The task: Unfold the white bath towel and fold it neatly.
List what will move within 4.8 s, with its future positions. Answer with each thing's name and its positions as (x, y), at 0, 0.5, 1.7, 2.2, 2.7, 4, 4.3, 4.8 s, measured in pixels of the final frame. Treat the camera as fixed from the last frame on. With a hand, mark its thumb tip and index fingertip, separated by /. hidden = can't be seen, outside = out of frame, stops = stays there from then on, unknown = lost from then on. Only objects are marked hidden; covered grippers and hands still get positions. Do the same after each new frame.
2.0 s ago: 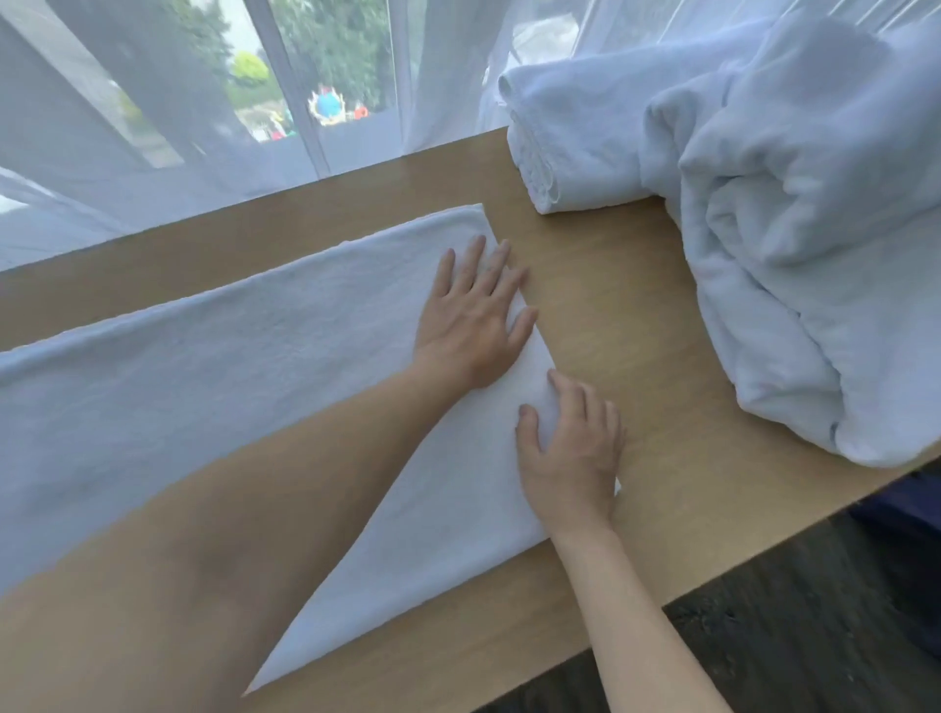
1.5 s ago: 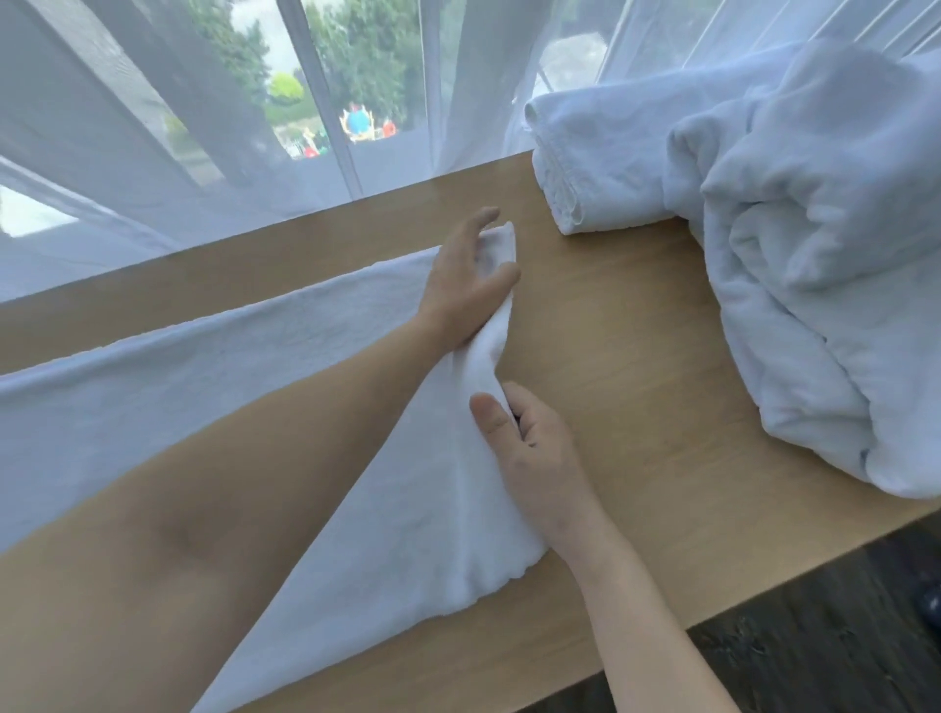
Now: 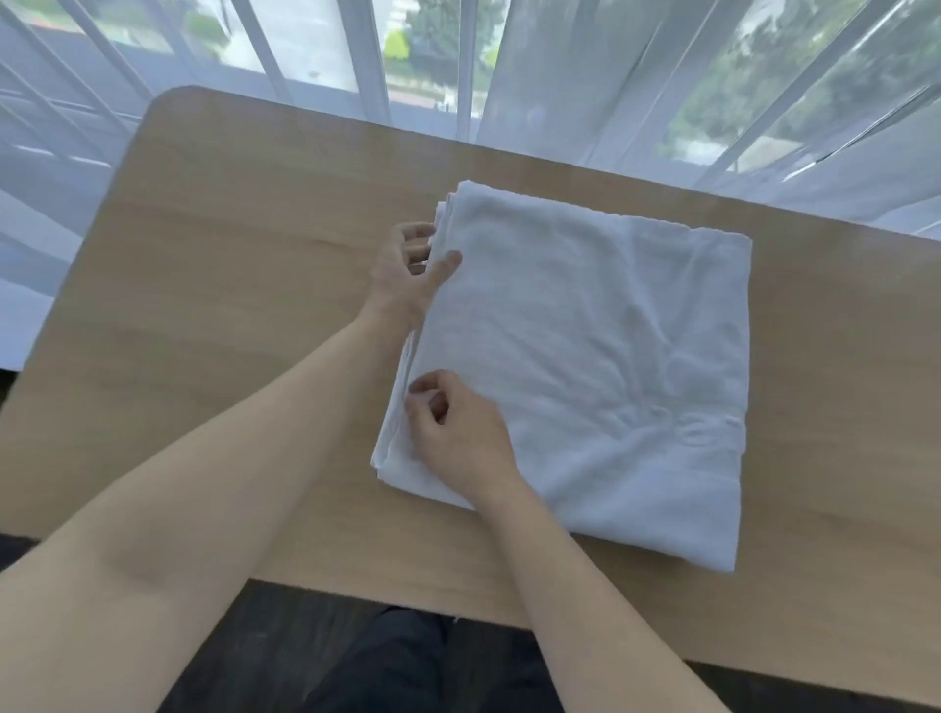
white bath towel: (581, 360) (582, 359) (551, 378) (547, 384) (560, 382) (564, 392) (570, 386) (590, 386)
left hand: (460, 259)/(435, 239) (441, 441)/(399, 423) (411, 440)/(393, 416) (417, 455)/(400, 440) (423, 462)/(401, 446) (515, 476)/(445, 460) (552, 449)/(451, 417) (539, 393)/(534, 329)
right hand: (415, 393)/(410, 394) (524, 413)/(518, 382) (509, 263)/(512, 232) (471, 213)/(465, 199) (476, 207)/(481, 190) (494, 271)/(486, 236) (570, 298)/(579, 251) (590, 441)/(620, 382)

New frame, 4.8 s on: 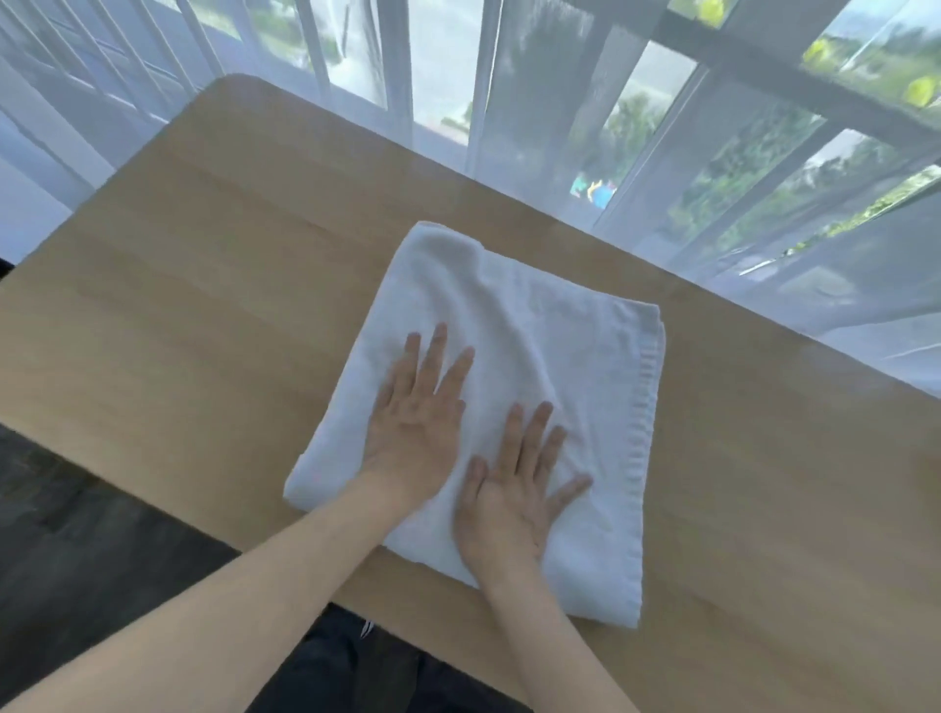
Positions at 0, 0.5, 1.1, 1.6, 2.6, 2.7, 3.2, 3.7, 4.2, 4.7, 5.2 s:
white bath towel: (500, 404) (499, 400) (499, 400) (499, 400) (499, 400) (499, 400) (498, 401) (524, 356) (545, 329) (546, 332) (538, 326)
left hand: (452, 398)/(460, 338) (465, 415)/(457, 357) (478, 442)/(488, 387) (477, 275)/(482, 238) (350, 517)/(392, 464) (326, 505)/(375, 465) (328, 461)/(356, 419) (401, 250)/(410, 266) (449, 189)/(441, 231) (495, 209)/(481, 177) (518, 283)/(535, 247)
right hand: (489, 456)/(528, 408) (617, 321)/(649, 301) (521, 417)/(549, 375) (511, 432)/(538, 396) (428, 562)/(473, 490) (446, 589)/(479, 509) (523, 541)/(526, 504) (606, 380)/(636, 401) (694, 323)/(670, 332) (693, 335)/(713, 337) (577, 316)/(606, 288)

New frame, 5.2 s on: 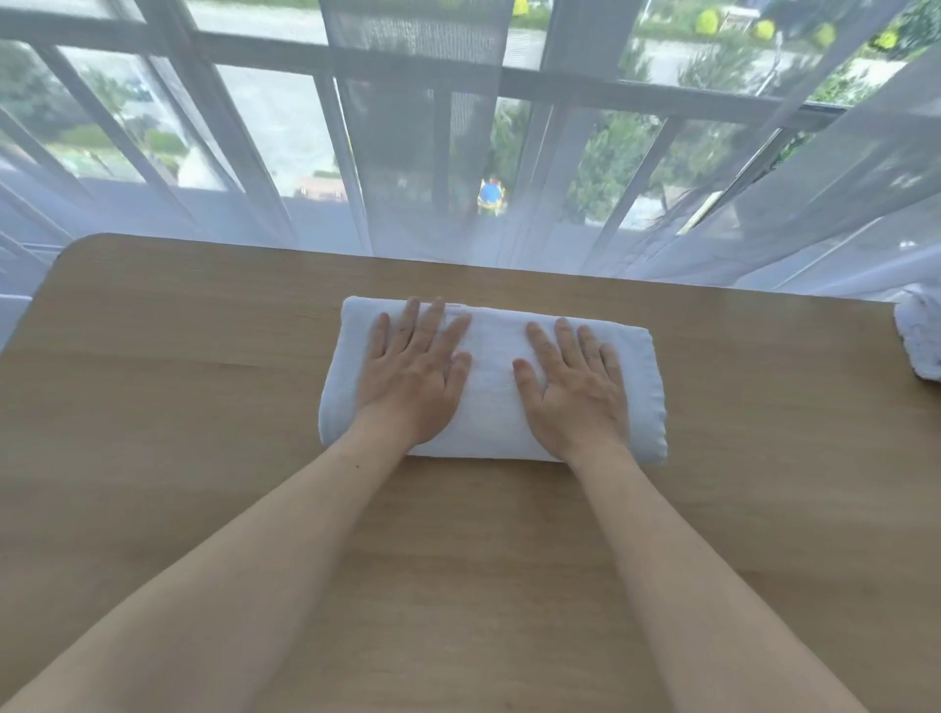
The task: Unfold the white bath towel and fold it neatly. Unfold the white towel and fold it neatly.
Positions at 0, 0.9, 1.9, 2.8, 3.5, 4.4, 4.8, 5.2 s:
white bath towel: (493, 382) (487, 388) (174, 288) (197, 280) stops
left hand: (458, 351)/(459, 309) (354, 332)/(351, 375) (29, 221)/(31, 277) (121, 303)/(136, 276) (778, 653)/(732, 527) outside outside outside
right hand: (525, 361)/(539, 321) (628, 361)/(622, 384) (295, 247)/(350, 278) (299, 315)/(316, 322) outside/(911, 647) outside outside outside

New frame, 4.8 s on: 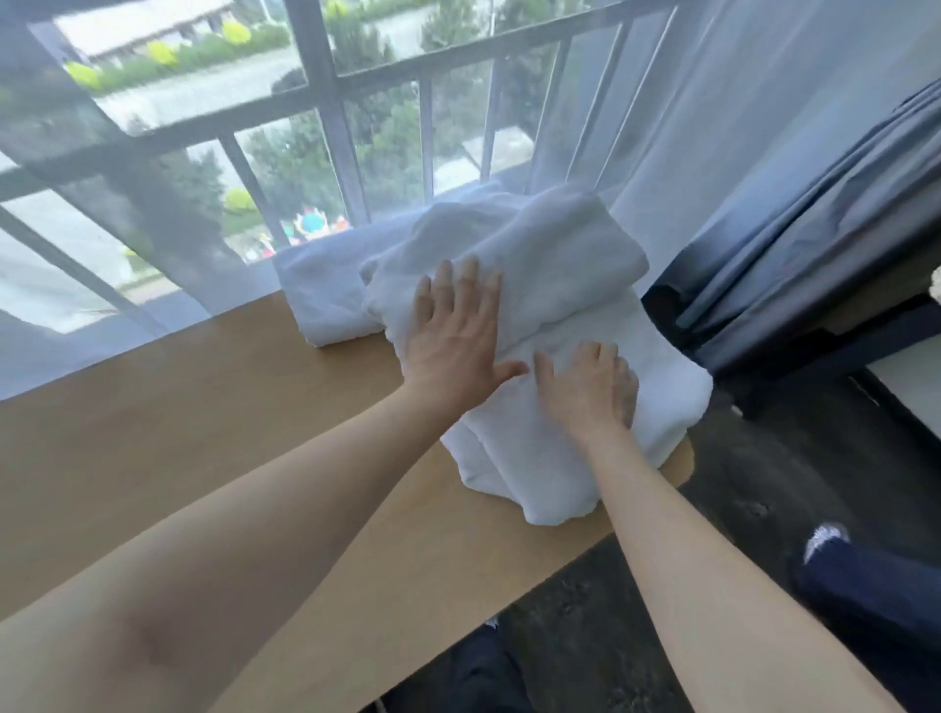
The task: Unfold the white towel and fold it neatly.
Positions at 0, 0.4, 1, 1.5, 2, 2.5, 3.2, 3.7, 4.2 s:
white towel with embossed hotel lettering: (537, 316) (534, 312) (518, 274) outside outside outside outside (12, 623) (97, 580)
left hand: (525, 363)/(486, 265) (505, 333)/(460, 262) (473, 243)/(378, 171) unknown
right hand: (543, 349)/(586, 354) (531, 334)/(562, 350) (530, 281)/(569, 275) (68, 513)/(154, 424) outside outside outside (129, 620)/(188, 558) (286, 543)/(345, 525)

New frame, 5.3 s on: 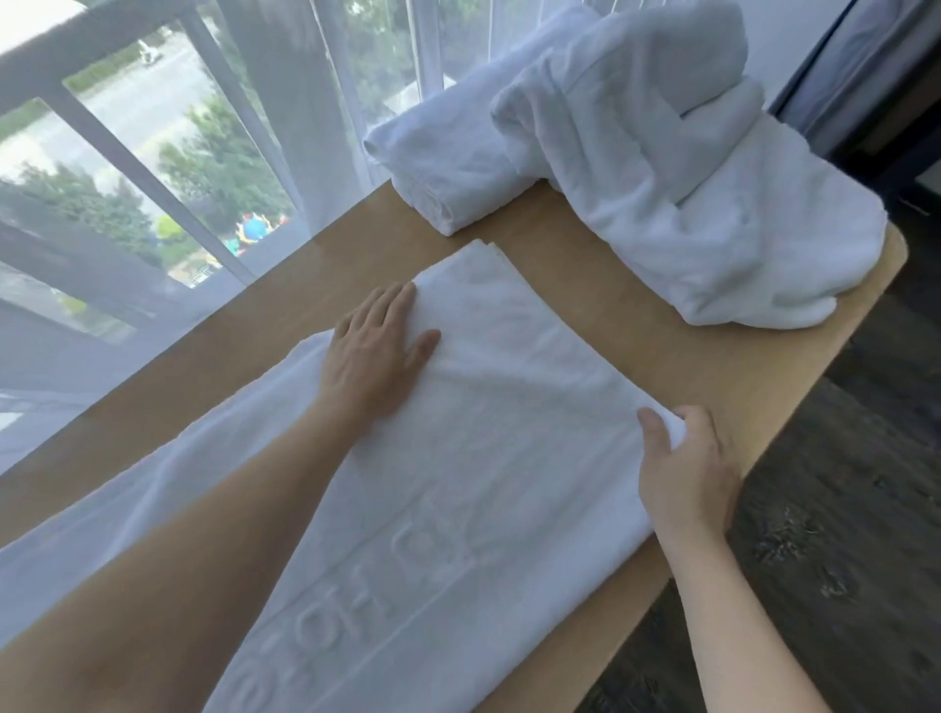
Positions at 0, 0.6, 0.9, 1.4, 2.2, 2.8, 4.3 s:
white towel with embossed hotel lettering: (397, 500) (319, 559) (319, 559) (319, 559) (244, 669) (234, 683) (285, 608)
left hand: (430, 328)/(407, 286) (421, 432)/(400, 371) (380, 530)/(360, 460) outside outside outside outside
right hand: (646, 409)/(664, 422) (617, 417)/(621, 375) (395, 534)/(419, 465) outside/(191, 678) outside outside outside/(168, 674)

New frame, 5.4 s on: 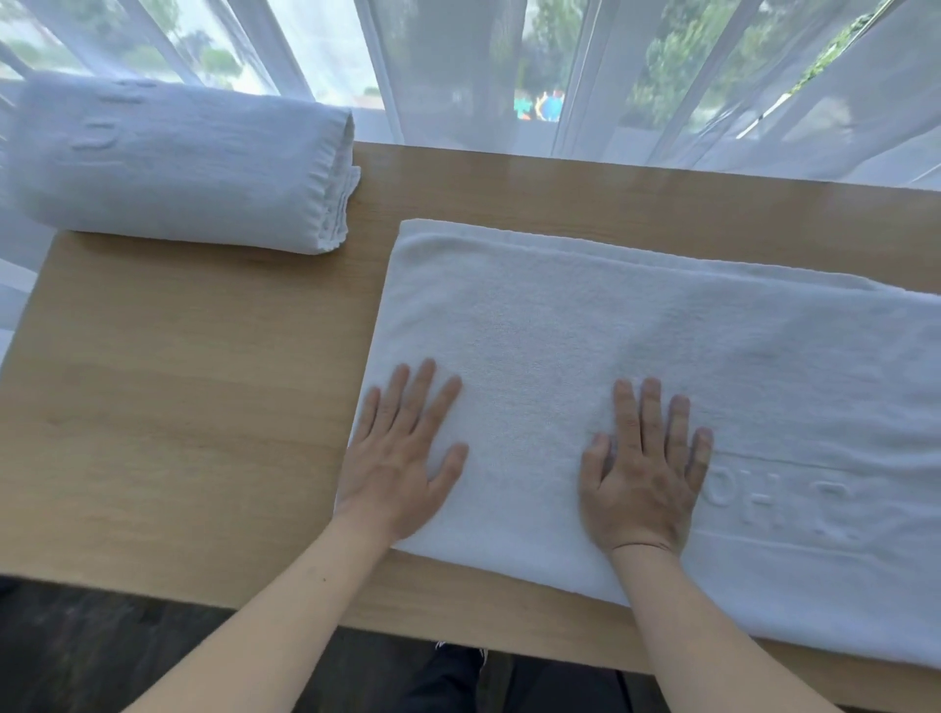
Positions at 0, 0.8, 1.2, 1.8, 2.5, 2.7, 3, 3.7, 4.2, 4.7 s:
white towel with embossed hotel lettering: (684, 426) (684, 426) (684, 426) (684, 426) (684, 426) (684, 426) (684, 426) (684, 426) (727, 404) (632, 422)
left hand: (454, 443)/(446, 377) (570, 418)/(565, 356) (571, 465)/(571, 404) (801, 388)/(779, 324) (877, 364)/(856, 301) (871, 360)/(852, 302) (917, 507)/(901, 431) outside outside outside
right hand: (607, 438)/(635, 384) (606, 437)/(633, 386) (607, 429)/(630, 384) (812, 343)/(793, 300) (921, 430)/outside outside outside outside outside outside

